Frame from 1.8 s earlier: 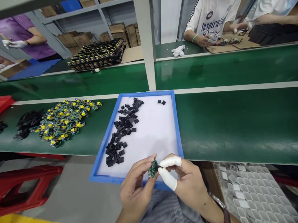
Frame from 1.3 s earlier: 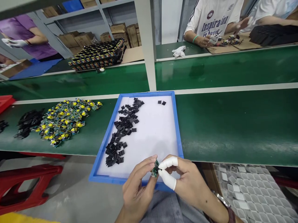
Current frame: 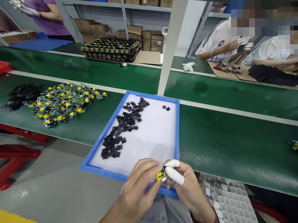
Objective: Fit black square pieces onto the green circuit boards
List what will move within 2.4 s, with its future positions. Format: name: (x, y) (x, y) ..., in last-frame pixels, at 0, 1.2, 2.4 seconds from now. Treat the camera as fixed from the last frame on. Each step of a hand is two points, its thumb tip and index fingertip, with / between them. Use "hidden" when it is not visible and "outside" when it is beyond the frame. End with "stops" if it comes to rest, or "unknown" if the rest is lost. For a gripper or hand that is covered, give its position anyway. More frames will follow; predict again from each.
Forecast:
green circuit board with yellow component: (162, 175) (164, 179) (155, 169)
left hand: (156, 177)/(164, 168) (159, 183)/(166, 177) (154, 173)/(159, 164)
right hand: (166, 169)/(165, 171) (167, 176)/(166, 175) (163, 181)/(155, 171)

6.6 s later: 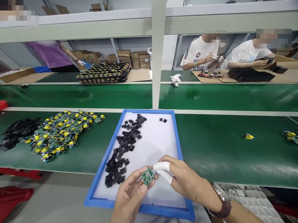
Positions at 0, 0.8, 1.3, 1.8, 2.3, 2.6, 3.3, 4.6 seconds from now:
green circuit board with yellow component: (148, 177) (164, 176) (165, 179) (165, 179) (165, 178) (166, 182) (173, 190) (165, 183)
black square piece: (154, 172) (168, 175) (169, 178) (169, 178) (169, 178) (169, 177) (175, 182) hidden
left hand: (145, 183)/(148, 168) (166, 186)/(165, 172) (167, 188)/(165, 175) (167, 187)/(165, 174) (166, 187)/(164, 173) (167, 189)/(167, 175) (172, 196)/(174, 180) (165, 191)/(166, 180)
right hand: (165, 173)/(151, 170) (172, 179)/(169, 179) (170, 183)/(170, 183) (173, 184)/(165, 178) (171, 180)/(169, 181) (171, 179)/(171, 176) (177, 191)/(177, 184) (173, 185)/(167, 183)

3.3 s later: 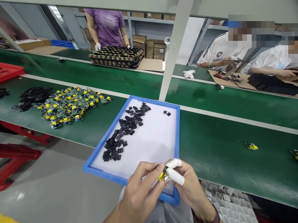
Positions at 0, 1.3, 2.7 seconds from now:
green circuit board with yellow component: (163, 174) (159, 166) (159, 169)
left hand: (161, 179)/(167, 165) (155, 175)/(158, 165) (154, 176)/(160, 168)
right hand: (167, 176)/(168, 170) (164, 171)/(159, 168) (163, 173)/(155, 171)

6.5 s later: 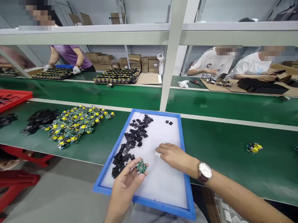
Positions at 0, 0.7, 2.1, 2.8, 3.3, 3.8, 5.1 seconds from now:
green circuit board with yellow component: (142, 167) (158, 173) (168, 178) stops
left hand: (142, 173)/(140, 160) (156, 178)/(157, 165) (169, 189)/(169, 173) (169, 188)/(169, 171) (169, 187)/(170, 173) (169, 188)/(170, 173) (168, 185)/(170, 169)
right hand: (163, 154)/(164, 161) (170, 175)/(167, 173) (174, 181)/(173, 183) (173, 182)/(169, 180) (176, 182)/(174, 188) (174, 180)/(171, 179) (173, 176)/(168, 172)

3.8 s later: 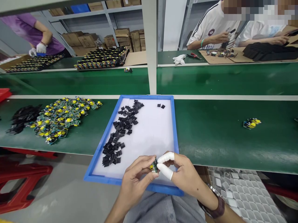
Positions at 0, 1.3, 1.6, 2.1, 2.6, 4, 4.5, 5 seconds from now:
right hand: (161, 166)/(157, 165) (159, 162)/(154, 160) (160, 161)/(154, 158) (159, 164)/(154, 155) (161, 167)/(157, 165) (161, 173)/(155, 162) (157, 173)/(152, 165) (156, 173)/(152, 162)

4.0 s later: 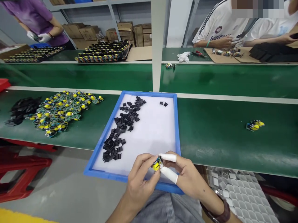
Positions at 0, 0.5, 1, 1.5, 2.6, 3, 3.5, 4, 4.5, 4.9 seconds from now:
green circuit board with yellow component: (157, 164) (155, 164) (154, 165) (153, 163) (153, 165) (120, 154) (153, 163) (154, 165) stops
black square piece: (161, 159) (158, 159) (157, 160) (156, 159) (158, 163) (195, 142) (157, 162) (159, 163) (157, 165) (160, 163)
left hand: (155, 168)/(159, 157) (154, 169)/(157, 158) (152, 168)/(155, 157) (154, 169)/(154, 155) (151, 171)/(154, 159) (130, 163)/(130, 152) (150, 170)/(151, 162) (151, 172)/(152, 166) (150, 174)/(152, 167) (152, 174)/(154, 164)
right hand: (162, 170)/(156, 160) (158, 170)/(154, 162) (157, 170)/(153, 160) (160, 167)/(154, 161) (165, 164)/(161, 159) (187, 148)/(187, 146) (162, 166)/(161, 164) (162, 168)/(162, 168) (161, 169)/(161, 168) (163, 167)/(160, 166)

